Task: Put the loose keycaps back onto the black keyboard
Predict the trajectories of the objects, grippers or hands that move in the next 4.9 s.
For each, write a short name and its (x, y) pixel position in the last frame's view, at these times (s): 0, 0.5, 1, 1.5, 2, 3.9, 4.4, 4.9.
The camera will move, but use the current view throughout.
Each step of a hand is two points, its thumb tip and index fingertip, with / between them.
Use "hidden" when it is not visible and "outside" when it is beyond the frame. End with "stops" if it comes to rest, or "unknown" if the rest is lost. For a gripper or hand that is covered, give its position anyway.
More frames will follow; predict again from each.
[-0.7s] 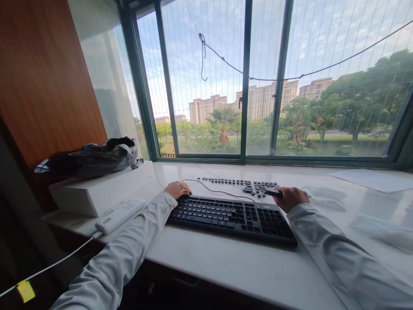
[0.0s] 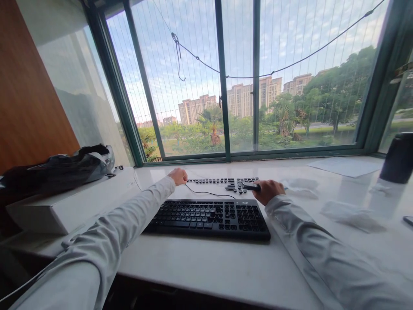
dark-handled keycap prying tool: (252, 188) (251, 188) (252, 188) (251, 187) (252, 185) hidden (162, 184) (153, 185)
left hand: (186, 182)/(187, 181) (192, 183)/(193, 182) (193, 183)/(193, 181) (167, 190)/(168, 188) (143, 207)/(142, 205) (166, 203)/(169, 201) (165, 204)/(168, 200) unknown

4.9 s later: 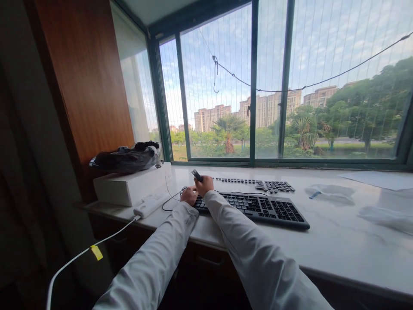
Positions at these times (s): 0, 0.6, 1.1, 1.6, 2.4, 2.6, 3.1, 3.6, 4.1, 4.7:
dark-handled keycap prying tool: (197, 176) (264, 187) (273, 192) (274, 190) (274, 190) (275, 190) (275, 190) (276, 189) (277, 188) (283, 190)
small black keycap: hidden (195, 186) (193, 189) (198, 181) hidden hidden hidden hidden (213, 179) (213, 179)
right hand: (195, 180)/(196, 185) (269, 188)/(267, 189) (278, 193)/(273, 189) (280, 192)/(276, 188) (281, 191)/(277, 188) (281, 191)/(278, 190) (281, 191)/(277, 190) (282, 191)/(278, 189) (281, 191)/(278, 188) (284, 192)/(281, 188)

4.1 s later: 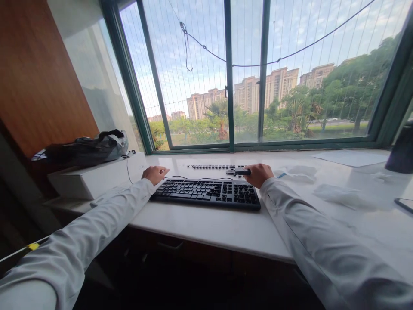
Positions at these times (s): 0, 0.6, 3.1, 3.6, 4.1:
dark-handled keycap prying tool: (243, 172) (249, 174) (179, 161) (169, 163) (169, 163)
left hand: (170, 171)/(167, 172) (159, 177)/(162, 180) (165, 181)/(170, 181) stops
right hand: (245, 174)/(244, 172) (249, 176)/(248, 172) (169, 163)/(168, 167) (163, 166)/(164, 170) (162, 168)/(163, 171)

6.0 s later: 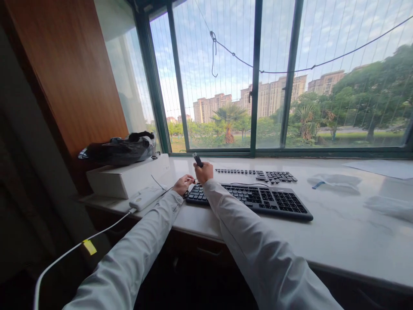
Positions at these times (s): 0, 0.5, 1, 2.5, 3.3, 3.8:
dark-handled keycap prying tool: (198, 161) (260, 182) (282, 182) stops
small black keycap: (192, 181) (190, 179) (189, 180) hidden hidden (218, 170)
right hand: (195, 164)/(195, 170) (265, 182)/(266, 183) (288, 184)/(285, 184) stops

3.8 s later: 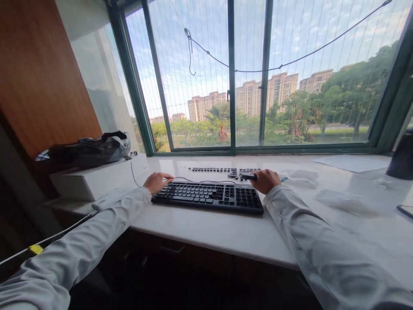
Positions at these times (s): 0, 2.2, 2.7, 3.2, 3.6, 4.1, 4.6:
dark-handled keycap prying tool: (249, 177) hidden hidden (166, 167) (159, 170) (165, 164) (195, 172)
left hand: (173, 180)/(174, 179) (164, 184)/(169, 184) (164, 183)/(169, 184) (165, 185)/(168, 184) stops

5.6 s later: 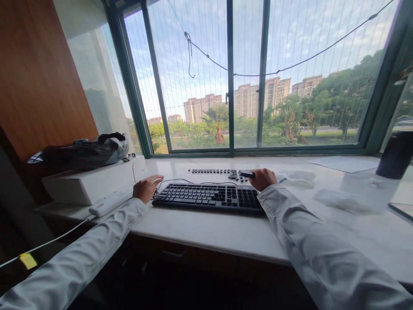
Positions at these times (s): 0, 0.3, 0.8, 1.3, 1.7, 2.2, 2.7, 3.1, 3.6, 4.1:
dark-handled keycap prying tool: (247, 175) (245, 175) (246, 176) (245, 176) (245, 176) (246, 175) (246, 175) (250, 173) (244, 174) (255, 160)
small black keycap: (157, 181) (167, 170) (188, 170) (188, 170) (189, 170) (189, 171) hidden hidden hidden hidden
left hand: (162, 180)/(164, 178) (174, 171)/(173, 171) (189, 171)/(187, 171) (190, 172)/(189, 173) (190, 172)/(189, 172) (182, 168)/(180, 167) (188, 175)/(188, 176) (218, 188)/(218, 187) (217, 194)/(218, 190) (215, 192)/(215, 190)
right hand: (250, 176)/(249, 176) (248, 178)/(247, 175) (249, 178)/(248, 177) (249, 178)/(246, 176) (249, 178)/(248, 178) (250, 177)/(248, 175) (250, 176)/(249, 176) (252, 175)/(252, 176) (245, 175)/(245, 173) (243, 161)/(248, 170)

